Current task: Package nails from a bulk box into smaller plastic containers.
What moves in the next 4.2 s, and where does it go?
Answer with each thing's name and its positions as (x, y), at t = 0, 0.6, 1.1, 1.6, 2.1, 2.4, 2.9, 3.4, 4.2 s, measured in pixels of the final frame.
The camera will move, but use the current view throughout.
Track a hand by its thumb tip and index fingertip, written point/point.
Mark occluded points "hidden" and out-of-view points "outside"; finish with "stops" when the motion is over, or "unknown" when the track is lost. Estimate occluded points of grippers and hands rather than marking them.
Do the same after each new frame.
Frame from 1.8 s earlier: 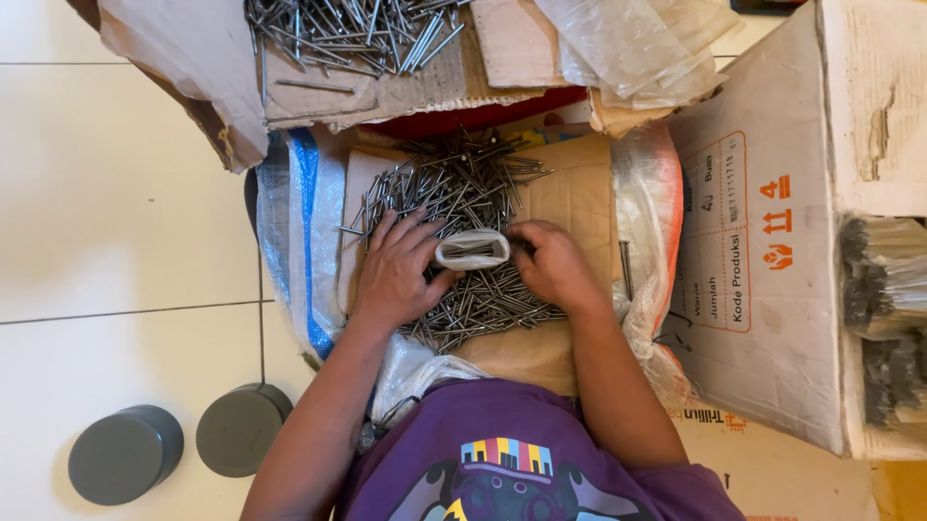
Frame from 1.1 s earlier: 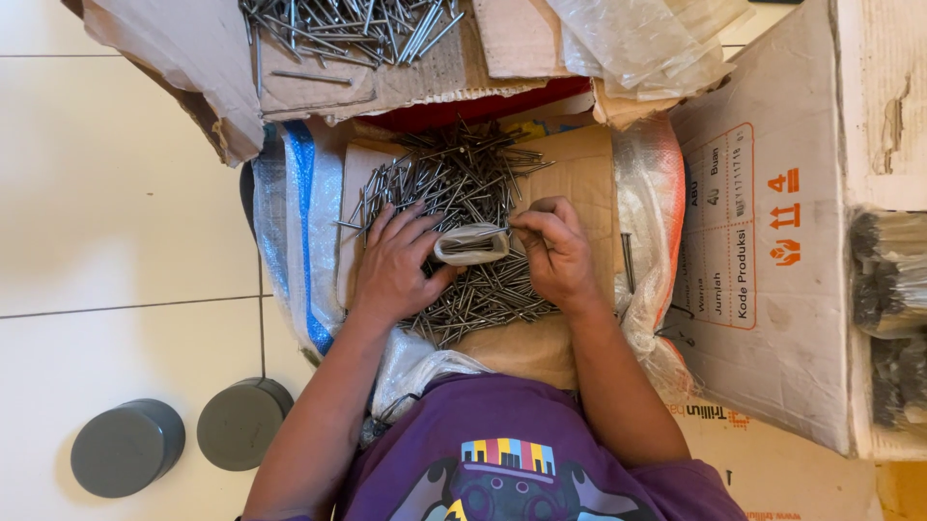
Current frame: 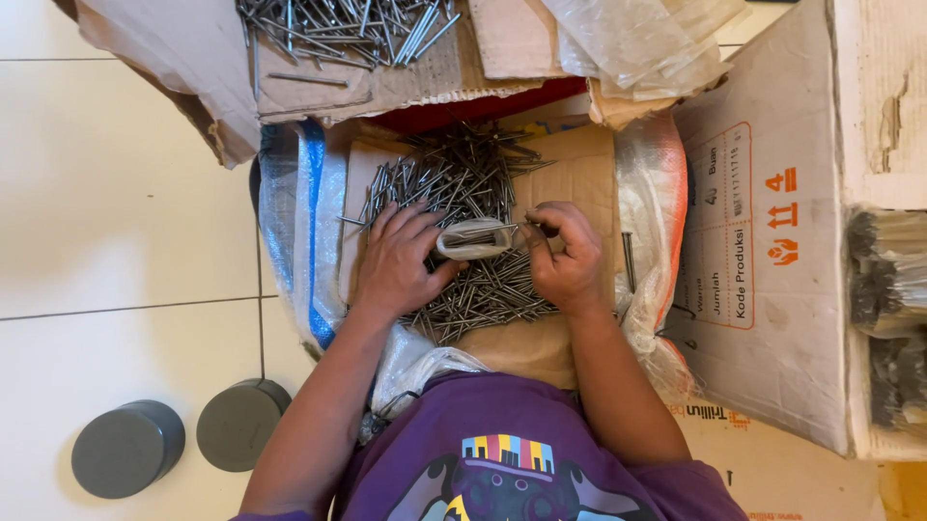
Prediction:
left hand: (465, 264)/(446, 239) (464, 263)/(448, 239) (464, 265)/(445, 240) (468, 266)/(447, 234) (469, 277)/(463, 256) (474, 279)/(453, 231) (465, 269)/(460, 260) (465, 262)/(449, 232) (463, 263)/(447, 237)
right hand: (523, 222)/(529, 215) (524, 225)/(533, 225) (504, 232)/(519, 225) (526, 227)/(543, 219) (528, 230)/(546, 224) (517, 231)/(532, 227) (492, 249)/(496, 247) (511, 256)/(506, 234) (524, 271)/(520, 259)

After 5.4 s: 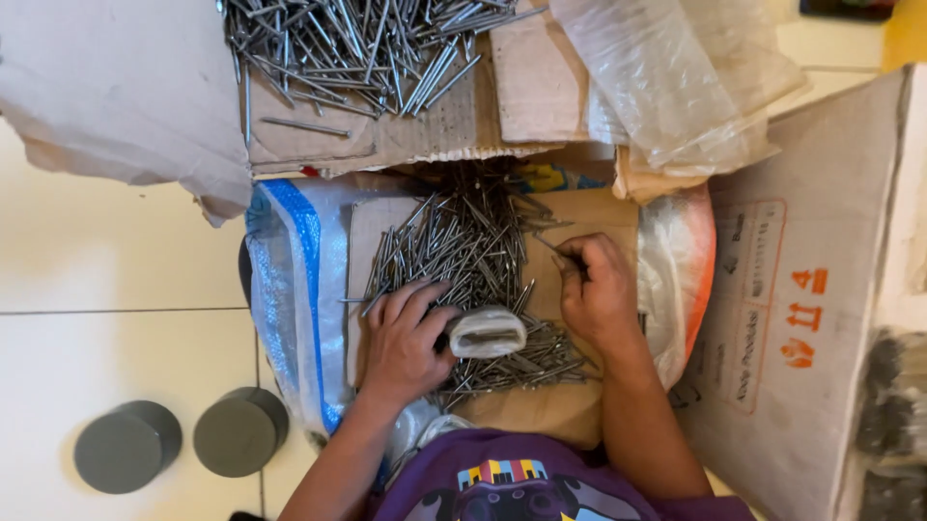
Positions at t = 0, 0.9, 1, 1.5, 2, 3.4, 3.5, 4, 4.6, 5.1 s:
small clear plastic bag with rolled rim: (487, 333) (483, 291) (482, 295) (481, 294) (473, 294) (486, 295) (485, 293) stops
small bunch of steel nails: (561, 253) (572, 232) (571, 235) (552, 269) (510, 297) hidden hidden hidden hidden hidden
left hand: (463, 334)/(456, 314) (459, 299)/(447, 282) (458, 308)/(447, 287) (456, 309)/(448, 288) (457, 310)/(445, 288) (464, 311)/(465, 301) (465, 311)/(466, 299) (464, 316)/(449, 268) (467, 311)/(453, 281) (468, 311)/(452, 283)
right hand: (561, 258)/(562, 253) (559, 229)/(562, 226) (556, 235)/(563, 231) (540, 282)/(585, 230) (503, 291)/(516, 286) (504, 293)/(508, 273) (505, 292)/(508, 272) (515, 325)/(513, 297) (532, 319)/(527, 311) (533, 288)/(532, 279)

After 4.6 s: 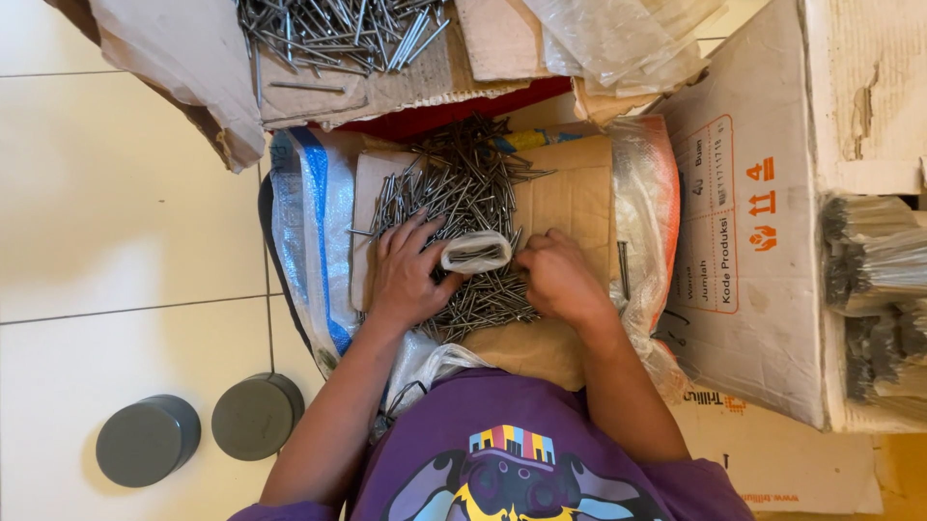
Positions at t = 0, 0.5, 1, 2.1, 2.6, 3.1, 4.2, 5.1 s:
small bunch of steel nails: hidden (528, 237) (522, 236) (500, 247) hidden hidden hidden hidden
right hand: (530, 283)/(525, 276) (529, 244)/(527, 235) (518, 244)/(535, 191) (489, 251)/(502, 244) (479, 258)/(493, 250) (515, 268)/(510, 246) (518, 255)/(516, 243) (538, 263)/(529, 247)

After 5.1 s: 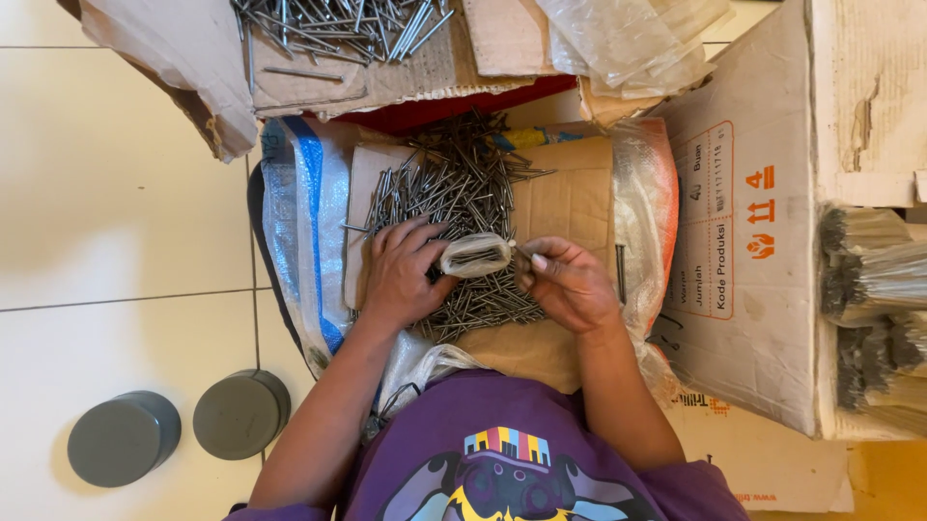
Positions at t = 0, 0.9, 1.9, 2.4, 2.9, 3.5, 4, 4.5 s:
small bunch of steel nails: (523, 256) (524, 242) (516, 237) hidden hidden hidden hidden hidden
right hand: (536, 262)/(528, 246) (521, 262)/(545, 198) (509, 244)/(524, 220) (484, 251)/(494, 244) (501, 268)/(498, 253) (503, 266)/(498, 243) (523, 247)/(526, 208) (503, 249)/(510, 224)

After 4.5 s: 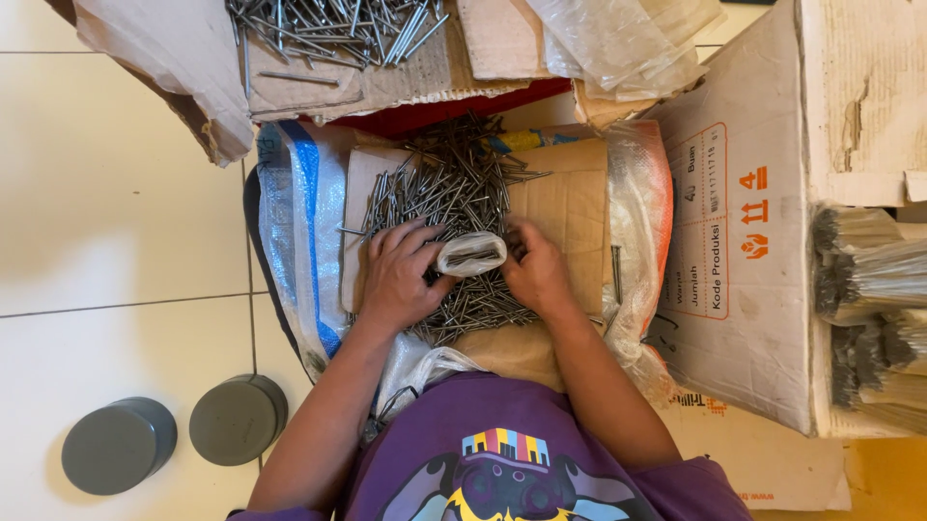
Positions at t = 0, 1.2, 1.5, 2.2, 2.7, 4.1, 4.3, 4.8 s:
right hand: (499, 249)/(506, 224) (532, 232)/(536, 227) (536, 244)/(538, 239) (536, 243)/(545, 231) (511, 241)/(510, 231) (506, 263)/(509, 251) (515, 264)/(512, 256) (563, 233)/(552, 223)

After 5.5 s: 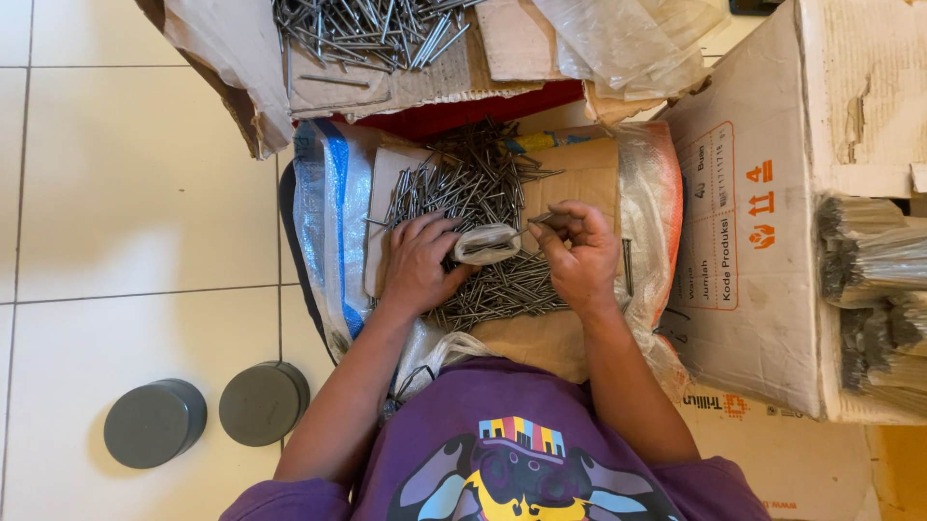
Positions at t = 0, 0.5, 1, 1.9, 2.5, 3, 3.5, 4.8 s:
small clear plastic bag with rolled rim: (487, 245) (479, 244) (480, 248) (507, 237) stops
small bunch of steel nails: (552, 220) (513, 242) (504, 248) hidden hidden hidden hidden hidden
large handful of steel nails: hidden hidden hidden hidden (500, 157) (498, 177) (500, 202) hidden
left hand: (476, 266)/(463, 242) (477, 268)/(463, 243) (476, 269)/(463, 243) (460, 299)/(463, 242) (488, 178)/(479, 158) (490, 192)/(497, 184) (491, 231)/(493, 231) (501, 196)/(485, 180)
right hand: (531, 226)/(551, 206) (504, 246)/(508, 234) (501, 250)/(505, 239) (519, 216)/(517, 192) (508, 184)/(515, 165) (496, 186)/(507, 169) (500, 217)/(504, 192) (514, 209)/(517, 166)

